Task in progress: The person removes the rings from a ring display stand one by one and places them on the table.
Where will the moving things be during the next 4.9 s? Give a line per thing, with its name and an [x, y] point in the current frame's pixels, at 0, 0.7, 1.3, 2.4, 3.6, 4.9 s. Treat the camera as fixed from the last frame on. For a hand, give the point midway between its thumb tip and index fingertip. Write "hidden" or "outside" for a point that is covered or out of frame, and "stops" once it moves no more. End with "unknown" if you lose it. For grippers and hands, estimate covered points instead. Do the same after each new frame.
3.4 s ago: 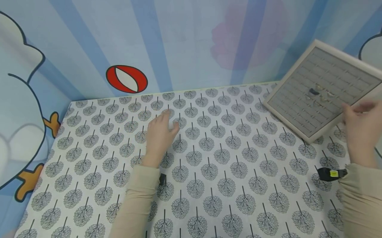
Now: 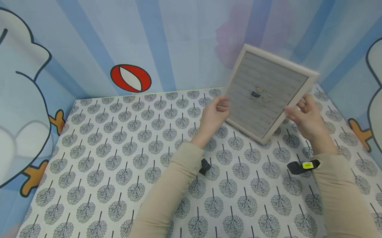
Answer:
beige framed ring display stand: [264, 94] [241, 101] [231, 104] stops
pale gold ring: [258, 89] [258, 89] [227, 100] [206, 100] hidden [133, 131]
left hand: [227, 105] [227, 103] [226, 104] [209, 102] [147, 121] [140, 130]
right hand: [281, 101] [260, 103] [251, 104] stops

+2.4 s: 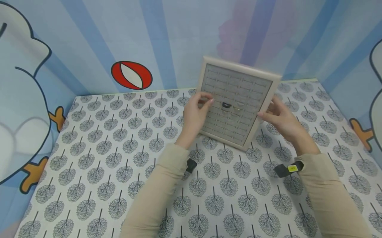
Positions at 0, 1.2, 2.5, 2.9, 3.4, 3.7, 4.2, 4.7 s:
pale gold ring: [209, 99] hidden [134, 129] stops
left hand: [211, 100] [148, 119] [140, 128] [154, 117] [186, 109] [206, 108] [222, 107] [224, 109]

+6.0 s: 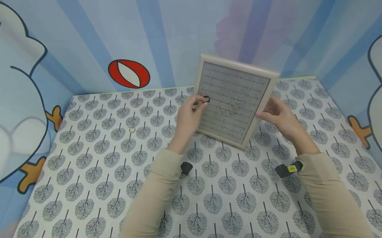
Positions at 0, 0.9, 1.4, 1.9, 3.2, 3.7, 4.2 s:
black ring: [207, 99] [151, 110] [137, 119] [139, 125] stops
left hand: [205, 103] [155, 110] [141, 117] [143, 123] [171, 104] [207, 108] [219, 111]

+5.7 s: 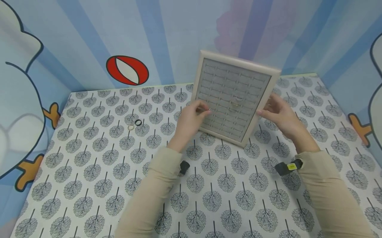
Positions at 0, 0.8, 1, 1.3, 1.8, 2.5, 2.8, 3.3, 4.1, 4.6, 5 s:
thin silver ring: [209, 110] [171, 110] [159, 112] [149, 115] [145, 120] stops
left hand: [208, 111] [174, 110] [164, 112] [154, 114] [150, 118] [150, 118] [158, 111] [194, 97] [234, 101] [235, 104] [234, 106]

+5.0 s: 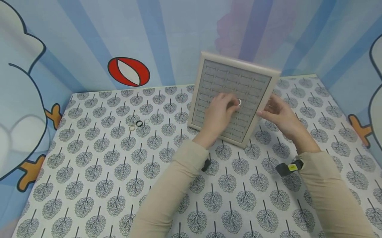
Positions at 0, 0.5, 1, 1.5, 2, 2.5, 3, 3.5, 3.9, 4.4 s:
silver band ring: [239, 102] [219, 101] [186, 105] [154, 117] [151, 123] stops
left hand: [235, 107] [218, 103] [187, 106] [163, 113] [155, 123] [155, 124] [156, 120] [182, 103] [210, 105] [229, 108]

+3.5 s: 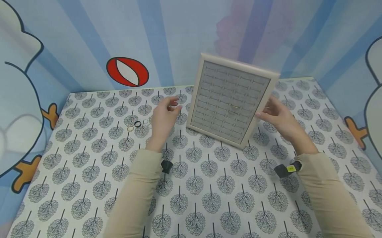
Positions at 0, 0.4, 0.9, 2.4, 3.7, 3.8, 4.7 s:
shiny metal ring: [235, 107] [235, 107] hidden [226, 109] [172, 120] [167, 121] [155, 129]
left hand: [181, 104] [210, 106] [228, 109] [222, 112] [176, 120] [173, 121] [159, 127]

